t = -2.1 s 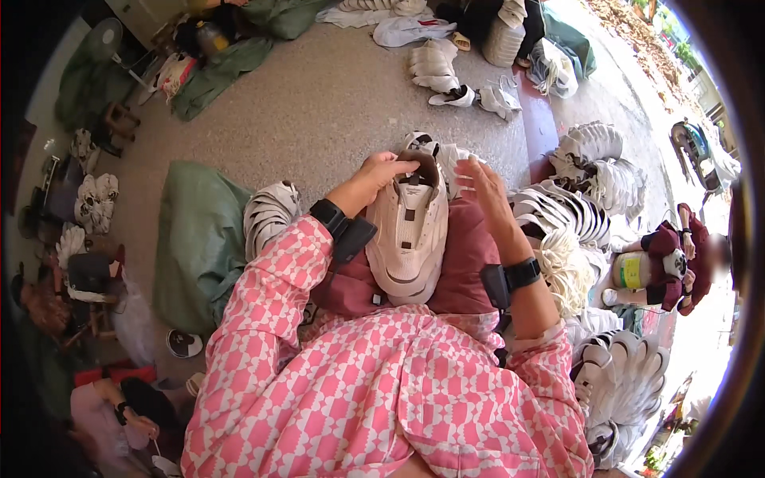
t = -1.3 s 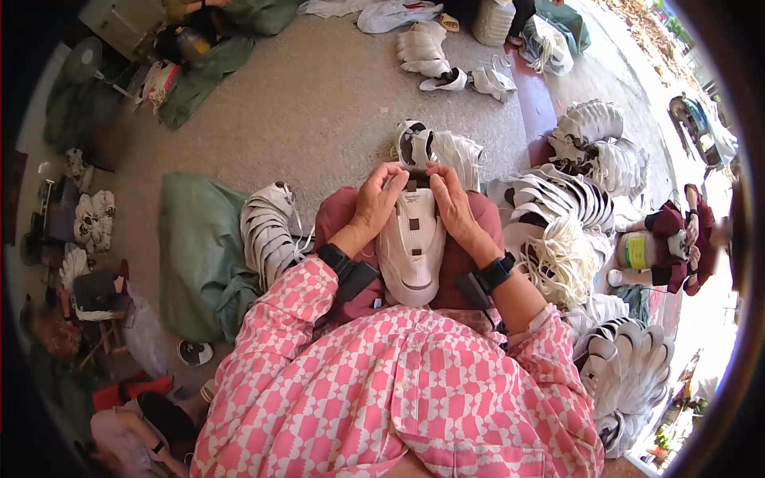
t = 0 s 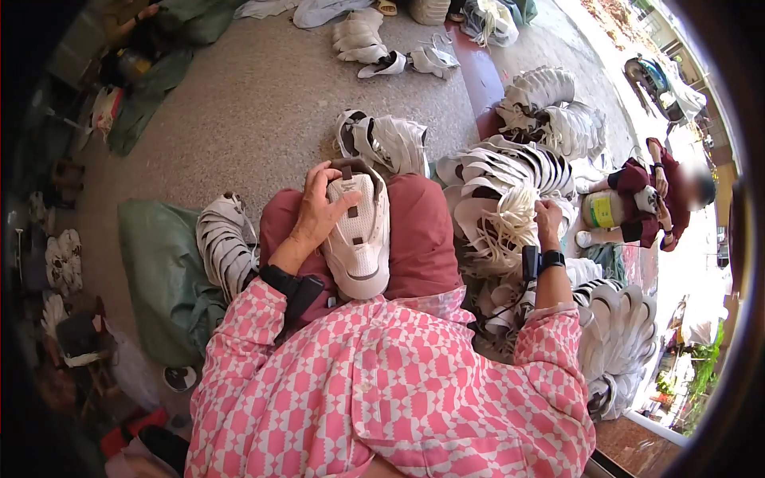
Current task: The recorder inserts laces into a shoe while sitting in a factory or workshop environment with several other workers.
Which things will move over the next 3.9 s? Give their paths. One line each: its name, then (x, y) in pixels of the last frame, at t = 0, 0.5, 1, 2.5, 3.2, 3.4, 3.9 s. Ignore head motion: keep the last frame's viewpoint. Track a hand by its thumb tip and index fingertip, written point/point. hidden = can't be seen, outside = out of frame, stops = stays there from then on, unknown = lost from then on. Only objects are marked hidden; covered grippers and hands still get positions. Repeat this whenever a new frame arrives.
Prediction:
flat cream shoelace: (537, 213) (541, 203) (612, 109) (322, 274) (367, 244) (370, 241) (365, 254)
left hand: (358, 197)/(337, 174) (364, 196)/(345, 173) (376, 189)/(363, 155) (112, 313)/(116, 302) (322, 218)/(321, 207) (356, 241)/(352, 230) (357, 237)/(345, 232)
right hand: (539, 199)/(538, 205) (552, 176)/(547, 180) (658, 62)/(643, 48) (595, 189)/(593, 189) (414, 198)/(409, 196) (385, 237)/(385, 231) (380, 240)/(383, 237)

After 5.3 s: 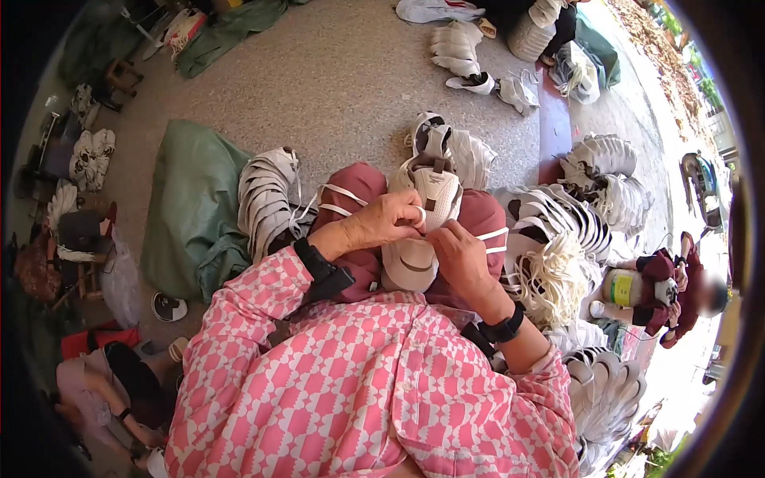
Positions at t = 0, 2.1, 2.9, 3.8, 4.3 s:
flat cream shoelace: (421, 239) (286, 184) (376, 235) (404, 198) (404, 203)
left hand: (415, 237)/(408, 226) (182, 151)/(186, 151) (250, 174)/(260, 161) (439, 232)/(469, 185) (438, 253)/(457, 199)
right hand: (436, 242)/(433, 238) (409, 232)/(404, 217) (457, 178)/(456, 169) (448, 231)/(437, 226) (452, 226)/(437, 238)

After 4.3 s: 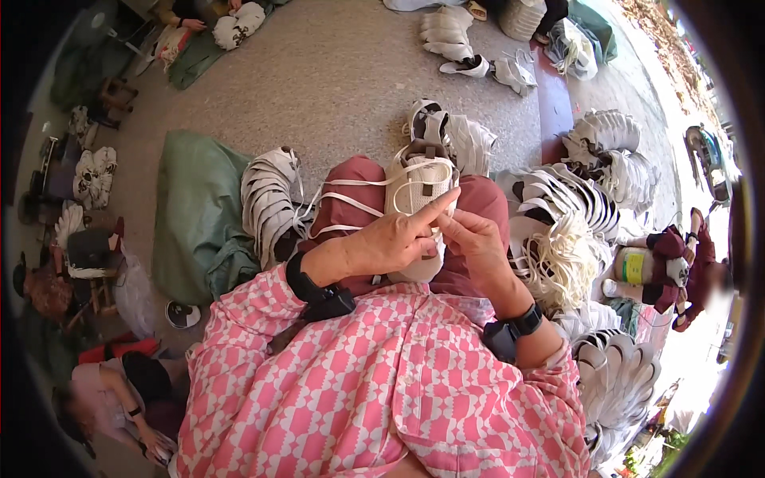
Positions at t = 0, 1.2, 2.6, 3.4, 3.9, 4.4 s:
flat cream shoelace: (400, 194) (430, 221) (427, 223) (434, 227) stops
left hand: (438, 241)/(453, 186) (205, 184)/(216, 175) (139, 239)/(142, 232) (435, 207)/(434, 212) (438, 208)/(436, 217) (439, 214)/(441, 214)
right hand: (450, 214)/(437, 226) (658, 284)/(656, 277) (639, 293)/(637, 296) (450, 238)/(450, 236) (448, 235)/(449, 235) (451, 231)/(454, 208)

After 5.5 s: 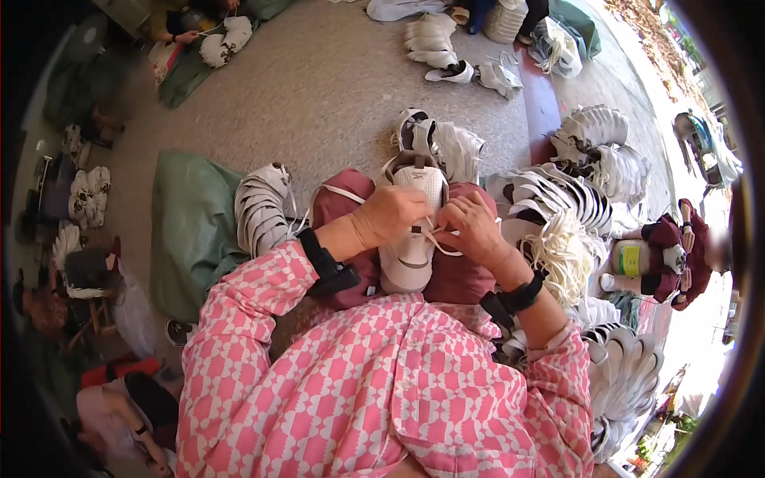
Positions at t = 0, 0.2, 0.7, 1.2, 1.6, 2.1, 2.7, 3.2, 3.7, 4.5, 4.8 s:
flat cream shoelace: (428, 235) (415, 231) (406, 231) (408, 230) (420, 231) (433, 232) (410, 235) (410, 238) (439, 215) (423, 222) (419, 226)
left hand: (422, 212)/(423, 211) (382, 181)/(387, 182) (394, 231)/(390, 236) (398, 235)/(386, 239) (399, 237)/(387, 239) (395, 233)/(391, 227) (396, 233)/(396, 216) (397, 236)/(392, 220) (415, 232)/(407, 218) (409, 169)/(431, 183) (415, 179)/(428, 198)
right hand: (438, 237)/(447, 223) (438, 236)/(444, 222) (417, 224)/(417, 218) (420, 224)/(416, 215) (430, 212)/(427, 214) (448, 195)/(445, 190) (414, 224)/(410, 220) (412, 227)/(406, 222) (523, 132)/(515, 133) (422, 165)/(421, 154) (415, 176)/(412, 164)

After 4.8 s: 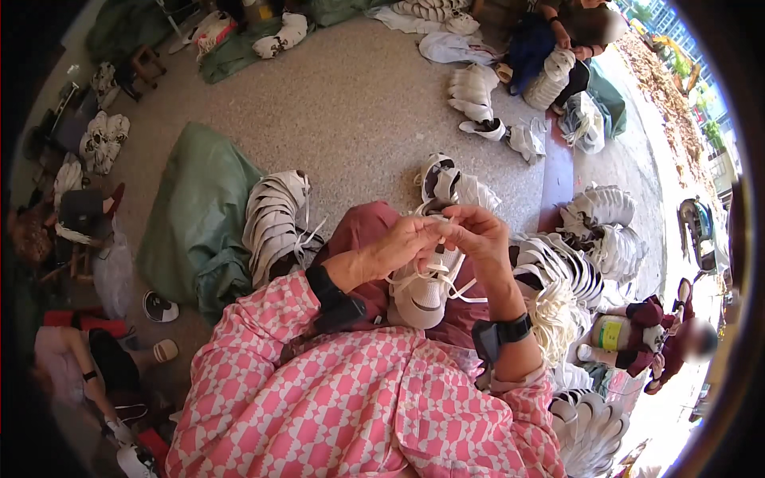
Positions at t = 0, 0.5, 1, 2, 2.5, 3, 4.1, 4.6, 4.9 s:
flat cream shoelace: (440, 269) (438, 268) (438, 269) hidden hidden (574, 210) (450, 259) stops
left hand: (447, 226)/(452, 245) (437, 230)/(441, 249) (436, 232)/(434, 253) (430, 336)/(431, 318) (438, 320)/(446, 307) (468, 238)/(462, 240) (455, 253)/(450, 247) stops
right hand: (448, 223)/(446, 212) (443, 228)/(439, 230) (441, 232)/(432, 223) unknown

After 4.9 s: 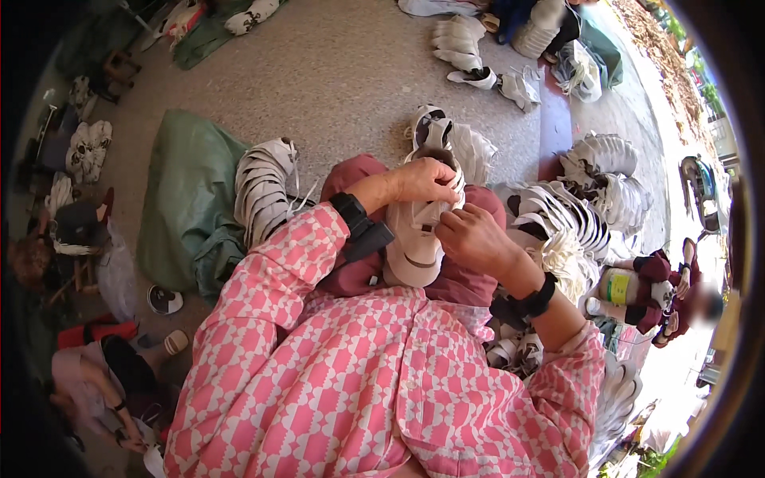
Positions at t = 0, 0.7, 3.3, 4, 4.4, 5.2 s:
flat cream shoelace: (442, 209) (443, 210) (599, 108) (503, 188) (458, 221) (443, 221)
left hand: (452, 200)/(450, 195) (454, 191)/(449, 197) (452, 211)/(469, 185) (452, 204)/(459, 186) (333, 151)/(351, 147) (415, 221)/(427, 201)

